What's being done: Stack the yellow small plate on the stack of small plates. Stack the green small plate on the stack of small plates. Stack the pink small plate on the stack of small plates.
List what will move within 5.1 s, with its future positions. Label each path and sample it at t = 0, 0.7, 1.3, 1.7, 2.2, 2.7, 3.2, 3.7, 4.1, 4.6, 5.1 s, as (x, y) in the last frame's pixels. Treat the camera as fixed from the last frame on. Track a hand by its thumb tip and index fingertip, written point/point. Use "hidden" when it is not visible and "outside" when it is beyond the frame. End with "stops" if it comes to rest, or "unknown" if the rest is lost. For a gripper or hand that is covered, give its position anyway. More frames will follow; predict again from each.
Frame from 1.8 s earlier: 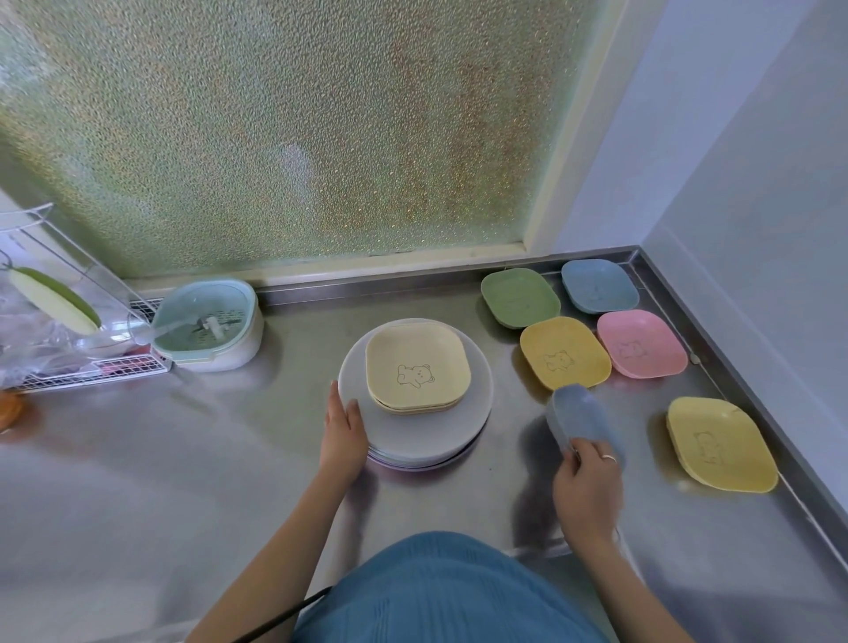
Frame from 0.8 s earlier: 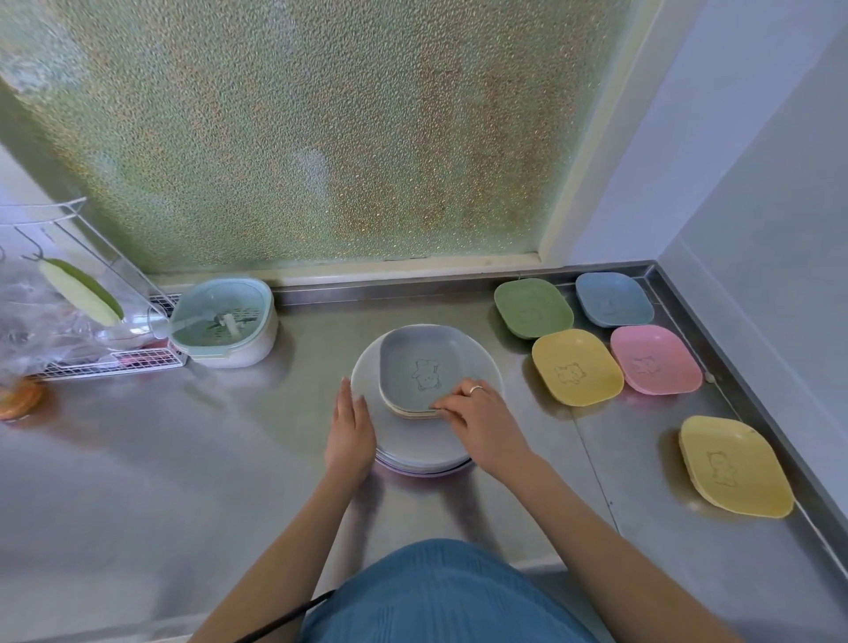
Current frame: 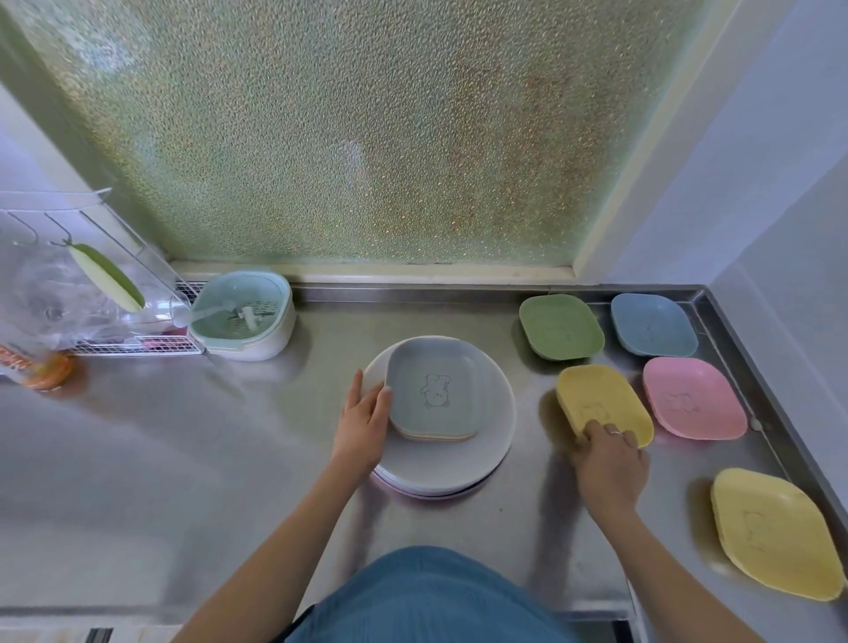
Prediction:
yellow small plate: (603, 404) (437, 386) (437, 384) (438, 386) (438, 386) (438, 386) hidden hidden hidden hidden hidden
green small plate: (560, 327) (560, 327) (560, 327) (560, 327) (554, 343) (485, 328) (441, 383) (438, 384) (467, 379) stops
pink small plate: (694, 398) (694, 398) (694, 398) (694, 398) (694, 398) (694, 398) (694, 398) (694, 398) (694, 398) (689, 395) (617, 346)
left hand: (386, 388)/(395, 387) (379, 390)/(397, 405) (384, 383)/(387, 353) (377, 372)/(376, 350) (375, 399)/(374, 360) (357, 394)/(365, 363) (386, 366)/(383, 349) (374, 379)/(363, 355) (379, 382)/(366, 364) (425, 386)/(405, 354) (425, 385)/(407, 354)
right hand: (595, 446)/(590, 445) (475, 441)/(465, 434) (479, 406)/(491, 361) (529, 370)/(544, 348) (546, 384)/(549, 383) (522, 388)/(517, 382) (473, 418)/(472, 389) (468, 393)/(490, 353) (583, 396)/(612, 372) (644, 417)/(653, 403) (609, 393)/(602, 380)

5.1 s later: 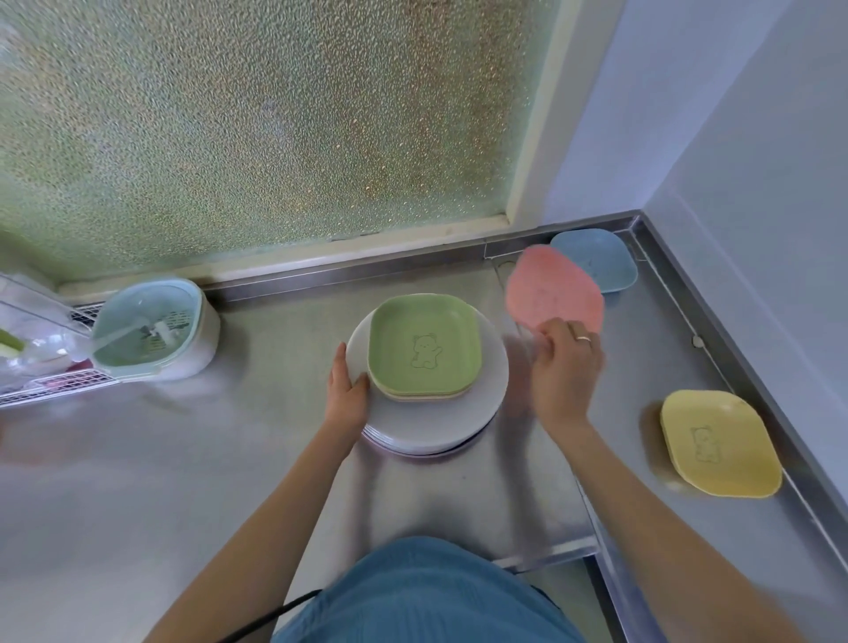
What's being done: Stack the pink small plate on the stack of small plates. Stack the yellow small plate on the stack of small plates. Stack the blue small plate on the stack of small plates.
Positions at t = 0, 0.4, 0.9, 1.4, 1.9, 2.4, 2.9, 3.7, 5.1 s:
pink small plate: (554, 294) (424, 343) (424, 341) (435, 341) (435, 341) (435, 341) hidden hidden hidden
yellow small plate: (719, 443) (719, 443) (719, 443) (719, 443) (703, 431) (508, 316) (493, 337) (493, 340) hidden
blue small plate: (598, 259) (598, 259) (598, 259) (598, 259) (598, 259) (598, 259) (598, 259) (590, 281) (491, 331)
left hand: (366, 371)/(343, 342) (346, 352)/(339, 331) (369, 347)/(373, 321) (365, 372)/(364, 352) (420, 362)/(413, 341) (417, 360)/(412, 342) (443, 309)/(438, 291) (434, 313)/(435, 304) (445, 327)/(439, 296)
right hand: (550, 346)/(542, 334) (437, 394)/(423, 389) (451, 355)/(460, 315) (616, 407)/(655, 380) (657, 443)/(654, 411) (492, 372)/(465, 338) (534, 324)/(561, 291) (594, 322)/(578, 314) (546, 337)/(557, 300)

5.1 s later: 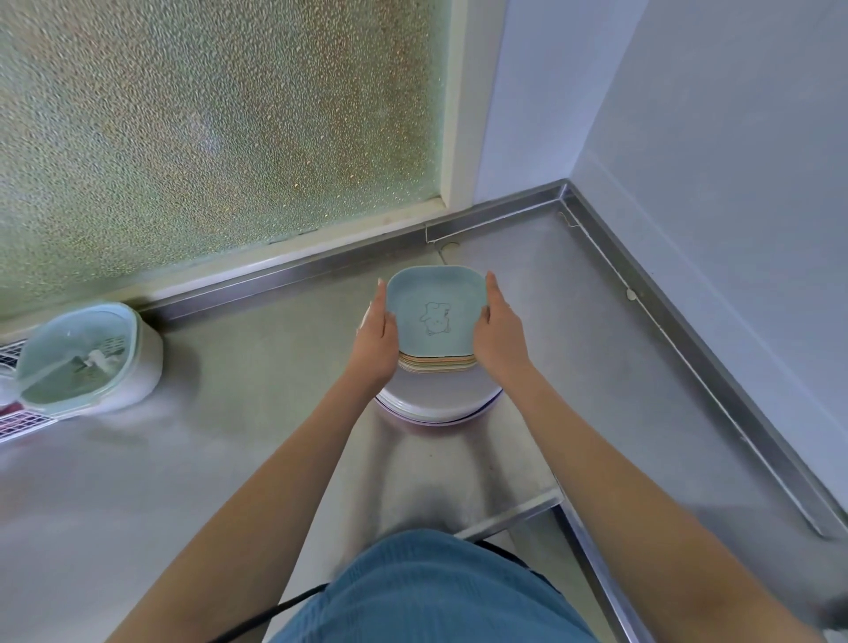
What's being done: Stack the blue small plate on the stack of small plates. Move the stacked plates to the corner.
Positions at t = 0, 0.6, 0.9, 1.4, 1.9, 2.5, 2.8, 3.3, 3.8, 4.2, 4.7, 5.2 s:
blue small plate: (437, 310) (441, 313) (445, 311) (499, 259) (525, 232) (557, 217) (562, 217) (563, 220) (566, 209) (566, 213) stops
stack of plates: (439, 361) (439, 354) (444, 351) (493, 298) (514, 270) (544, 253) (548, 254) (547, 256) (551, 243) stops
left hand: (390, 313)/(381, 283) (377, 353)/(360, 330) (381, 351)/(381, 323) (443, 297)/(413, 279) (470, 271)/(458, 244) (503, 259)/(487, 232) (505, 261)/(484, 238) (503, 266)/(484, 244) (527, 190)/(533, 186) (535, 223)/(519, 207) (524, 186)/(519, 195) (520, 195)/(535, 191)
right hand: (488, 308)/(493, 271) (504, 342)/(514, 324) (512, 336)/(517, 317) (555, 303)/(575, 284) (573, 283)/(599, 260) (601, 264)/(624, 242) (607, 266)/(626, 242) (609, 273)/(628, 247) (573, 235)/(604, 231) (631, 212)/(651, 219) (600, 229)/(607, 226) (612, 203)/(592, 200)

